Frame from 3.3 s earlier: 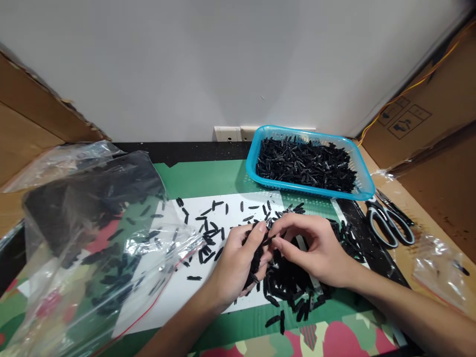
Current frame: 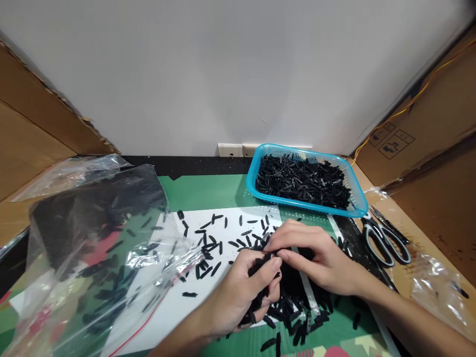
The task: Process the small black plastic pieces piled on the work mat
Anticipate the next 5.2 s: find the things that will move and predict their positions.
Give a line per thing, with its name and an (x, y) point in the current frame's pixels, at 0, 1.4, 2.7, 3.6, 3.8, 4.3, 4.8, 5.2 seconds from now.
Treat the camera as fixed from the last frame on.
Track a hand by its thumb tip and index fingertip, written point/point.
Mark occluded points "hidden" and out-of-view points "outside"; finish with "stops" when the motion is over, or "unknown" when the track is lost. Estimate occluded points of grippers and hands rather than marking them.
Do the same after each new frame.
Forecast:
bunch of small black plastic pieces: (257, 293) (254, 286) (254, 287) (258, 303) (260, 304) (250, 286) stops
small black plastic piece: (269, 255) (277, 248) hidden hidden hidden hidden hidden hidden
small black plastic piece: hidden hidden hidden (269, 265) (270, 266) (275, 247) (276, 249) (274, 251)
left hand: (282, 254)/(270, 288) (271, 242)/(267, 280) (271, 243)/(267, 278) (285, 264)/(274, 291) (287, 262)/(275, 295) (271, 242)/(265, 276) (271, 246)/(264, 278) (273, 245)/(267, 276)
right hand: (280, 253)/(266, 251) (281, 245)/(284, 250) (340, 206)/(330, 209) (281, 268)/(265, 268) (282, 265)/(274, 270) (281, 245)/(279, 249) (280, 252)/(278, 246) (281, 247)/(278, 249)

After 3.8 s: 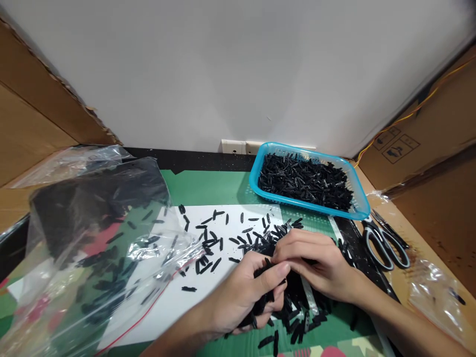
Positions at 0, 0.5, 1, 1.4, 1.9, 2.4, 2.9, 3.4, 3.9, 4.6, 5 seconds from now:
bunch of small black plastic pieces: (260, 300) (251, 282) (251, 283) (252, 284) (257, 295) (257, 317) (250, 291) (250, 286) (249, 286) (250, 289) (249, 290)
small black plastic piece: (271, 263) (277, 244) (277, 247) (276, 248) hidden hidden hidden hidden hidden hidden hidden
small black plastic piece: hidden hidden hidden hidden hidden (268, 272) (282, 244) (275, 248) (273, 246) (274, 250) (277, 255)
left hand: (289, 259)/(274, 292) (272, 239)/(265, 273) (273, 243)/(265, 275) (275, 243)/(267, 273) (282, 252)/(269, 283) (299, 289)/(282, 308) (280, 252)/(265, 284) (273, 243)/(263, 277) (270, 240)/(264, 275) (272, 244)/(263, 280) (273, 247)/(263, 282)
right hand: (284, 262)/(275, 267) (283, 243)/(280, 247) (282, 250)/(280, 244) (283, 245)/(279, 247) (309, 199)/(310, 185) (274, 268)/(260, 272) (285, 241)/(284, 243) (278, 249)/(275, 247) (279, 246)/(275, 249) (285, 258)/(277, 261) (292, 264)/(280, 268)

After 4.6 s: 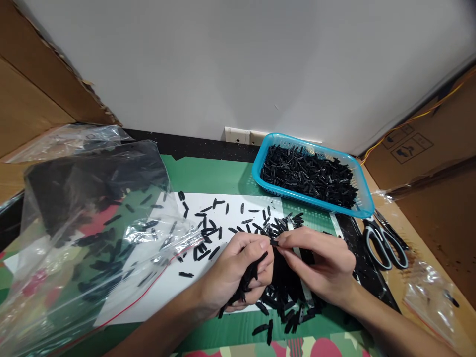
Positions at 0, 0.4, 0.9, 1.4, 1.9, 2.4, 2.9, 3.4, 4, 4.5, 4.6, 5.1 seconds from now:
bunch of small black plastic pieces: (246, 279) (246, 280) (246, 280) (241, 283) (234, 265) (253, 271) (250, 268) (243, 270) (243, 270) (248, 275) (247, 274) (238, 267)
small black plastic piece: (273, 242) (276, 247) (275, 249) (351, 204) hidden hidden hidden hidden hidden hidden hidden hidden
small black plastic piece: hidden hidden hidden hidden hidden (267, 247) (271, 240) (270, 236) hidden hidden hidden hidden
small black plastic piece: hidden hidden hidden hidden hidden hidden hidden hidden hidden (267, 243) (267, 243) (279, 231)
left hand: (272, 236)/(260, 271) (272, 239)/(259, 273) (273, 241)/(258, 274) (273, 240)/(258, 270) (257, 216)/(251, 250) (276, 228)/(266, 266) (273, 226)/(263, 258) (266, 226)/(258, 256) (267, 226)/(258, 256) (272, 226)/(263, 268) (273, 227)/(261, 268) (264, 223)/(252, 255)
right hand: (284, 251)/(276, 253) (291, 257)/(279, 261) (290, 261)/(279, 262) (333, 216)/(344, 216) (296, 227)/(286, 225) (272, 253)/(272, 256) (275, 238)/(279, 242) (275, 244)/(272, 232) (345, 170)/(343, 163) (269, 249)/(258, 247) (267, 249)/(259, 251) (280, 228)/(283, 234)

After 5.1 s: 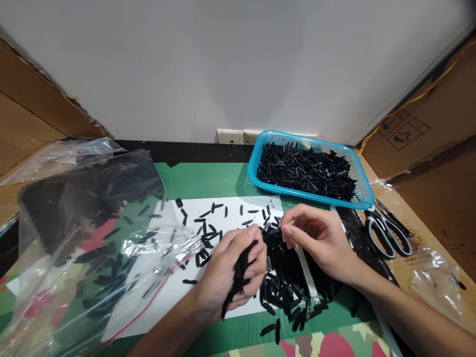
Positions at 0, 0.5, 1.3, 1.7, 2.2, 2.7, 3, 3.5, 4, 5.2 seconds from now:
bunch of small black plastic pieces: (239, 272) (247, 278) (249, 282) (252, 277) (247, 273) (245, 275) (245, 273) (244, 273) (248, 277) (249, 276)
small black plastic piece: (279, 231) (272, 239) hidden hidden hidden hidden hidden hidden hidden hidden
small black plastic piece: hidden hidden hidden hidden (265, 247) (268, 240) (269, 239) (269, 238) (270, 240) hidden
left hand: (263, 224)/(253, 257) (268, 230)/(259, 268) (275, 234)/(263, 267) (275, 228)/(265, 259) (268, 225)/(262, 255) (266, 231)/(261, 260) (267, 226)/(260, 261) (267, 228)/(260, 258) (269, 230)/(263, 261) (269, 224)/(263, 262)
right hand: (279, 228)/(283, 234) (272, 240)/(279, 242) (314, 183)/(313, 179) (283, 240)/(279, 243) (272, 242)/(271, 249) (274, 236)/(275, 245) (274, 243)/(279, 245) (273, 235)/(270, 238) (270, 240)/(271, 247) (303, 199)/(298, 190)

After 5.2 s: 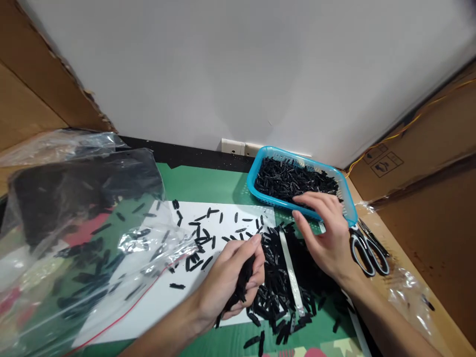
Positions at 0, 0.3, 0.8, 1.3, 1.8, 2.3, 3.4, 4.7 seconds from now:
small black plastic piece: hidden hidden (259, 257) (264, 244) (266, 249) stops
left hand: (265, 232)/(256, 269) (259, 228)/(259, 265) (269, 235)/(256, 263) (264, 234)/(254, 265) (267, 237)/(256, 269) (269, 239)/(254, 270) (266, 232)/(258, 257) (268, 240)/(256, 270)
right hand: (297, 212)/(294, 203) (261, 273)/(252, 259) (268, 263)/(258, 261) (271, 241)/(268, 249) (271, 240)/(269, 254) (269, 245)/(267, 263) (273, 252)/(267, 256) (266, 248)/(265, 255)

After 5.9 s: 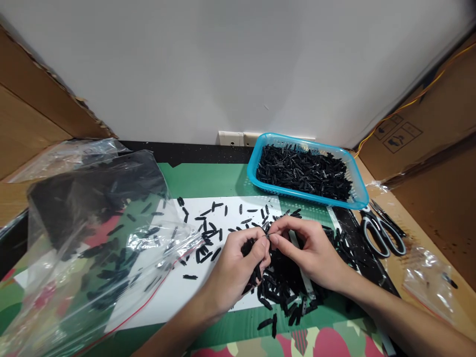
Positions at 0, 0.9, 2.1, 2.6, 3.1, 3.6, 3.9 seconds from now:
bunch of small black plastic pieces: (252, 268) (235, 263) (241, 261) (249, 266) stops
left hand: (273, 237)/(262, 258) (250, 224)/(248, 244) (261, 223)/(255, 247) (274, 228)/(262, 254) (270, 228)/(260, 255) (268, 228)/(260, 252) (265, 227)/(258, 251)
right hand: (269, 236)/(269, 243) (291, 216)/(283, 216) (273, 233)/(274, 242) (275, 233)/(275, 230) (275, 233)/(273, 230) (272, 244)/(273, 234) (272, 240)/(271, 234)

